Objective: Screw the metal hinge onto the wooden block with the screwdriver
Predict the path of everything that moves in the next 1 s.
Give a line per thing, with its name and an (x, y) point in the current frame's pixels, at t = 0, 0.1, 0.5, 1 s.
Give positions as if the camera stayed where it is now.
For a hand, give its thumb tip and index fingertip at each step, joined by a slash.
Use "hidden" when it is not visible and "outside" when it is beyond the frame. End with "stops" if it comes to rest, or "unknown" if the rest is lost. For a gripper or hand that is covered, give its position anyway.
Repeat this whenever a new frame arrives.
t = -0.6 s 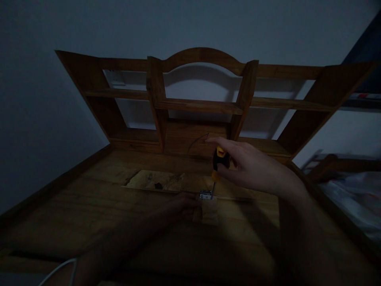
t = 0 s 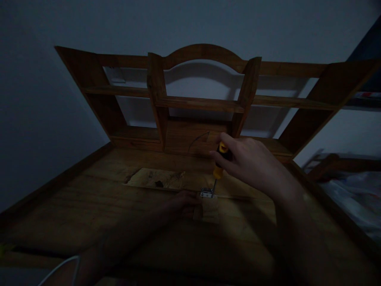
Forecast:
right hand: (216, 153)/(221, 149) (215, 153)/(221, 148) (212, 158)/(213, 150) (216, 155)/(215, 152)

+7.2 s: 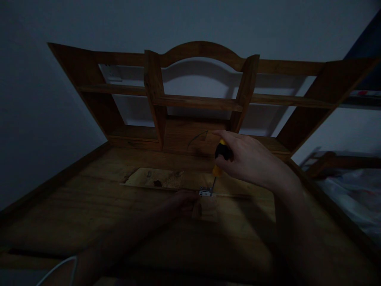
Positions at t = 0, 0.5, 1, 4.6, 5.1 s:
right hand: (217, 156)/(213, 141) (218, 154)/(217, 144) (215, 155)/(216, 146) (212, 152)/(213, 149) (210, 155)/(206, 146)

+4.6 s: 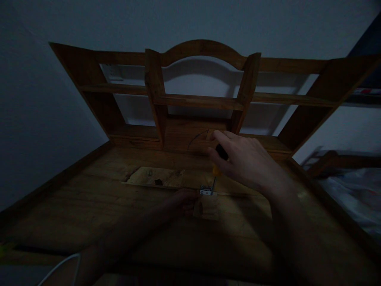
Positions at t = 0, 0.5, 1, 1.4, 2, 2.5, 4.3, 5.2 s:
right hand: (213, 150)/(214, 148) (210, 154)/(207, 145) (210, 157)/(200, 138) (207, 160)/(197, 139) (212, 157)/(202, 137) (214, 155)/(205, 132) (218, 154)/(208, 130) (214, 158)/(204, 142)

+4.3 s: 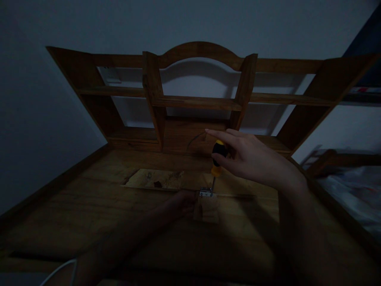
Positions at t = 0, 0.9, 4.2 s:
right hand: (217, 155)/(206, 131) (213, 159)/(202, 143) (213, 157)/(210, 152)

